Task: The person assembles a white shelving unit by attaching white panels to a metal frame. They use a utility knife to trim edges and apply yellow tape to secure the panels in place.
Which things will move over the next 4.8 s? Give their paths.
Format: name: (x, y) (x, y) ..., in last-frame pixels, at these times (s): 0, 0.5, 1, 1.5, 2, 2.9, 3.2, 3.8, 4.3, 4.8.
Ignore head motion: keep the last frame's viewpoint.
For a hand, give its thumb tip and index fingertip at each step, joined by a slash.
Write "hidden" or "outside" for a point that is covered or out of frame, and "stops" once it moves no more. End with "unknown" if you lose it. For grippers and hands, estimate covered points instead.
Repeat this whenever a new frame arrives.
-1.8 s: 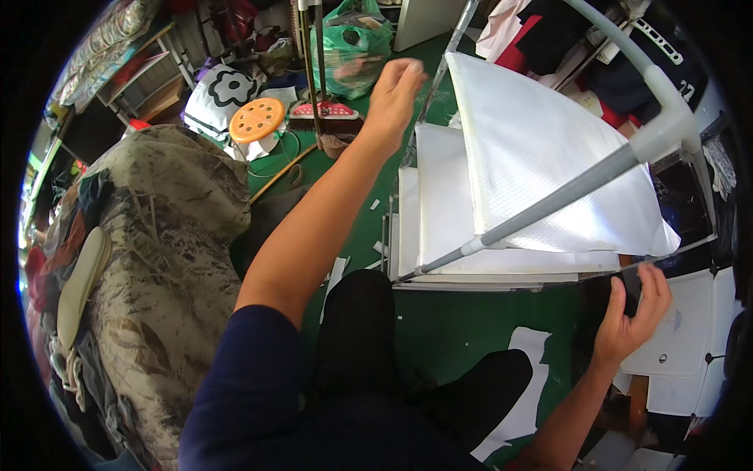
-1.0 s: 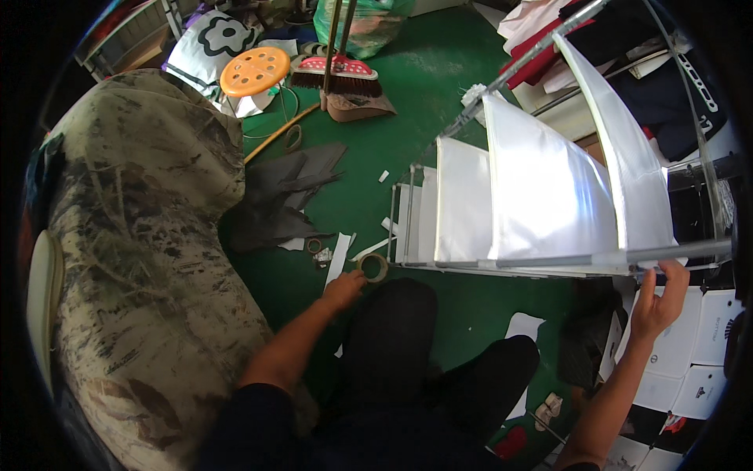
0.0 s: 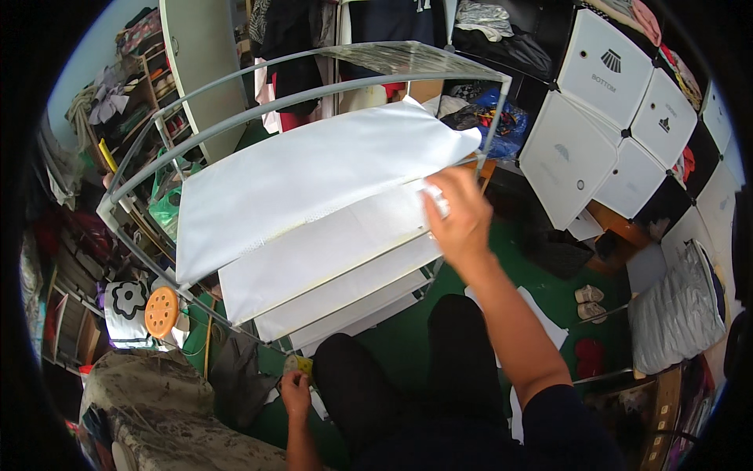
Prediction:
yellow tape roll: (299, 366) (301, 352) (303, 352) (304, 352) (304, 352) (293, 354) (292, 352) (285, 395) (305, 416) hidden
left hand: (305, 378)/(302, 376) (301, 359)/(296, 358) (302, 355)/(297, 353) (303, 355)/(299, 353) (303, 355)/(299, 353) (303, 354)/(299, 351) (298, 358)/(296, 358) (301, 407)/(298, 406) (320, 421)/(315, 416) (328, 394)/(329, 396)
right hand: (422, 200)/(430, 183) (477, 167)/(478, 155) (480, 162)/(483, 156) (481, 148)/(482, 157) (485, 160)/(484, 163) (478, 142)/(486, 160) (486, 139)/(491, 152) (511, 136)/(512, 143) (495, 147)/(501, 166) (499, 160)/(498, 167)

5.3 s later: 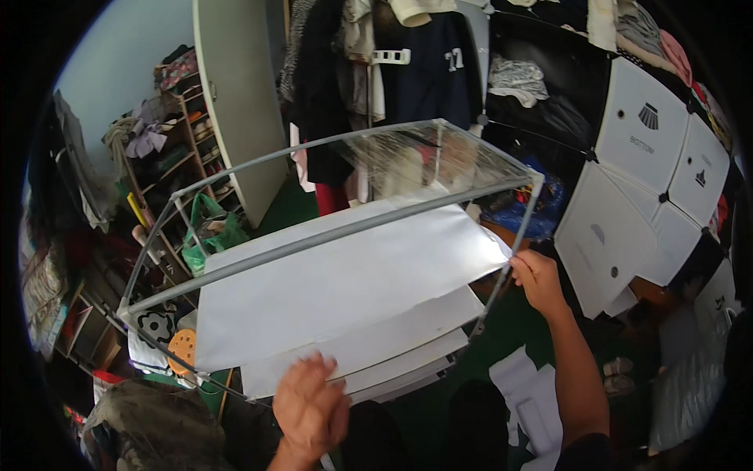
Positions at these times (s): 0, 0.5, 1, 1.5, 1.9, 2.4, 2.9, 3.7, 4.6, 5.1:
dark utility knife blade: hidden hidden hidden (497, 61) (530, 280) (526, 272) (518, 268) hidden hidden hidden
left hand: (340, 392)/(339, 384) (360, 366)/(352, 320) (356, 360)/(358, 319) (357, 360)/(361, 317) (354, 365)/(354, 316) (479, 314)/(487, 265) (480, 319)/(496, 270) (479, 320)/(497, 271) (491, 290)/(503, 255) (491, 312)/(501, 279)
right hand: (514, 263)/(513, 268) (519, 141)/(514, 132) (430, 136)/(427, 132) (513, 94)/(508, 85) (539, 294)/(536, 291) (523, 281)/(532, 271) (519, 274)/(523, 269) (515, 276)/(520, 274) (535, 152)/(529, 143) (558, 213)/(561, 187)

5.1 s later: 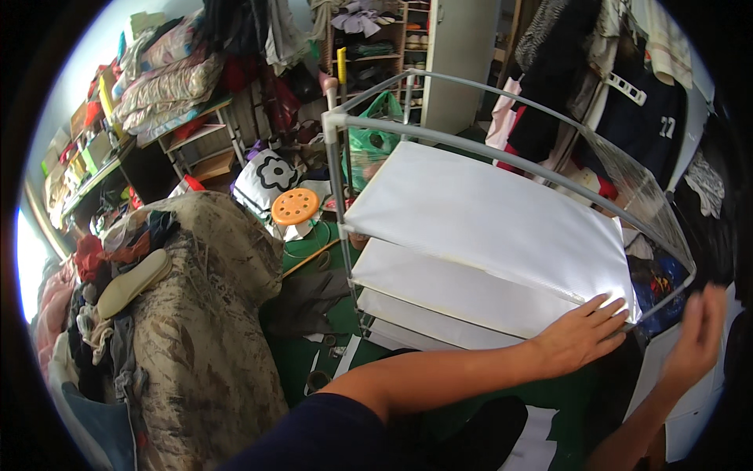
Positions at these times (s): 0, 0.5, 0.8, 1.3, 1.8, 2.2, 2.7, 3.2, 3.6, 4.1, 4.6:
dark utility knife blade: hidden (421, 251) (386, 235) (399, 249) (506, 259) (360, 233) (355, 231) (348, 234) (343, 244) hidden hidden
left hand: (599, 351)/(623, 331) (403, 292)/(390, 240) (379, 294)/(372, 243) (366, 300)/(362, 272) (332, 237)/(325, 225) (305, 251)/(304, 241) (300, 253)/(301, 249) (302, 254)/(303, 248) (302, 256)/(304, 249) (339, 254)/(343, 214) (333, 263)/(332, 237)
right hand: (693, 306)/(703, 289) (422, 267)/(422, 259) (384, 241)/(388, 237) (399, 273)/(405, 260) (509, 286)/(512, 269) (356, 241)/(364, 242) (351, 238)/(360, 238) (340, 241)/(351, 244) (337, 255)/(346, 257) (680, 239)/(684, 228) (700, 245)/(701, 233)

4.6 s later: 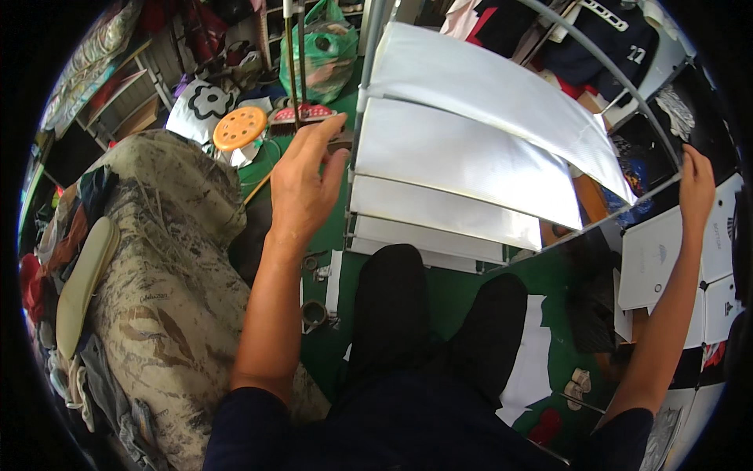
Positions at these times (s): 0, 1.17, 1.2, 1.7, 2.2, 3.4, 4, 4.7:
yellow tape roll: (313, 314) (356, 264) (363, 262) (424, 245) (382, 209) (424, 225) (425, 249) (431, 266)
small white scrap strip: hidden (332, 306) (329, 301) (402, 310) (377, 272) hidden hidden hidden
left hand: (341, 152)/(340, 117) (343, 262)/(327, 270) (348, 257)/(329, 264) (379, 240)/(363, 258) (330, 206)/(327, 225) (401, 267)/(369, 254) (394, 264)/(375, 248) (406, 265)/(388, 253)
right hand: (689, 155)/(688, 146) (459, 297)/(463, 289) (453, 298)/(457, 288) (425, 281)/(434, 248) (377, 308)/(384, 302) (438, 259)/(450, 247) (437, 274)/(446, 269) (445, 293)/(456, 288)

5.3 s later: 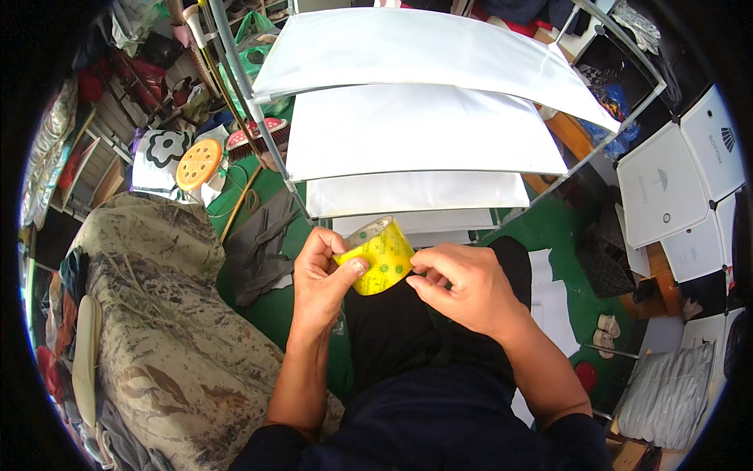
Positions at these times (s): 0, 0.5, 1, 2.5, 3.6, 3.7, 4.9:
yellow tape roll: (375, 256) (371, 254) (383, 262) (435, 295) (441, 285) (437, 285) (423, 287)
left hand: (363, 258)/(341, 253) (366, 262)/(340, 257) (378, 267)/(352, 261) (404, 303)/(401, 263) (431, 302)/(419, 275) (429, 301)/(419, 273) (433, 303)/(427, 264)
right hand: (419, 280)/(422, 268) (415, 272)/(425, 272) (434, 261)/(445, 261) (449, 278)/(458, 276) (471, 269)/(476, 262) (475, 273)/(479, 265) (464, 268)/(463, 246)

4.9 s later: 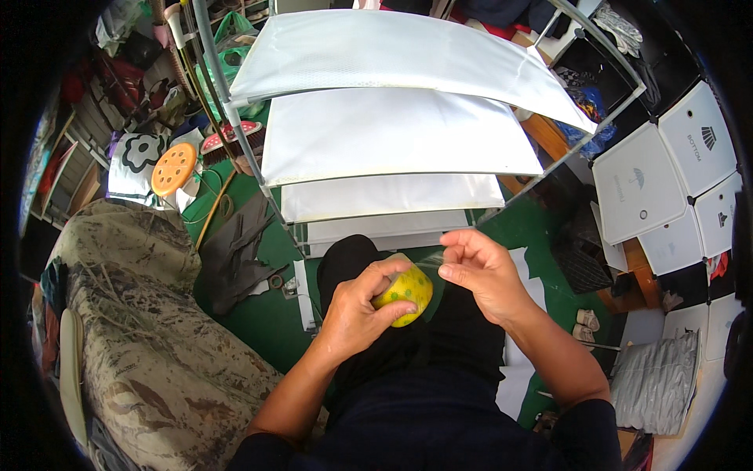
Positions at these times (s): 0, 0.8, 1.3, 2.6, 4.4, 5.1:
yellow tape roll: (402, 291) (424, 298) (406, 295) (252, 188) (271, 387) (321, 199)
left hand: (413, 306)/(405, 268) (425, 326)/(409, 263) (412, 328)/(392, 298) (261, 174)/(259, 154) (213, 459)/(191, 446) (336, 216)/(331, 213)
right hand: (443, 271)/(441, 249) (454, 252)/(459, 251) (571, 192)/(568, 194) (597, 158)/(595, 159) unknown

